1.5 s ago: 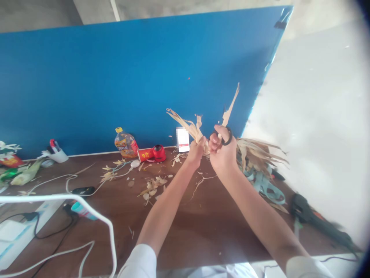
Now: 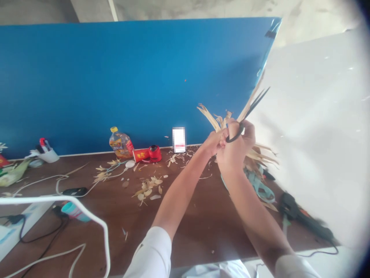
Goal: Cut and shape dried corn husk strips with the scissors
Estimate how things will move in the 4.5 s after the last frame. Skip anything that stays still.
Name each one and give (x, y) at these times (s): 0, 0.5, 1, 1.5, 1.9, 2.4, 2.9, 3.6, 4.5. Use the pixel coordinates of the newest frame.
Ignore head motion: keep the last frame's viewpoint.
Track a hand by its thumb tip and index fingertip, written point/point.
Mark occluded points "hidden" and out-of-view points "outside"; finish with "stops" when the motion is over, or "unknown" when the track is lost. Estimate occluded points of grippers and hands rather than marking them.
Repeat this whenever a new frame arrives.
black-handled scissors: (243, 121) (238, 122) (218, 126) (191, 144) (192, 145) (192, 146) (198, 130) (223, 128) (203, 131)
dried corn husk bunch: (221, 130) (214, 131) (179, 135) (172, 137) (172, 138) (172, 138) (191, 125) (212, 146) (200, 155)
single corn husk strip: hidden hidden hidden hidden hidden hidden hidden (218, 120) (197, 134)
right hand: (235, 118)/(238, 125) (227, 120)/(232, 126) (207, 125)/(210, 121) (188, 150)/(185, 145) (189, 150)/(185, 148) (193, 150)/(190, 154) (193, 139)/(195, 127) (220, 134)/(223, 127) (197, 136)/(200, 130)

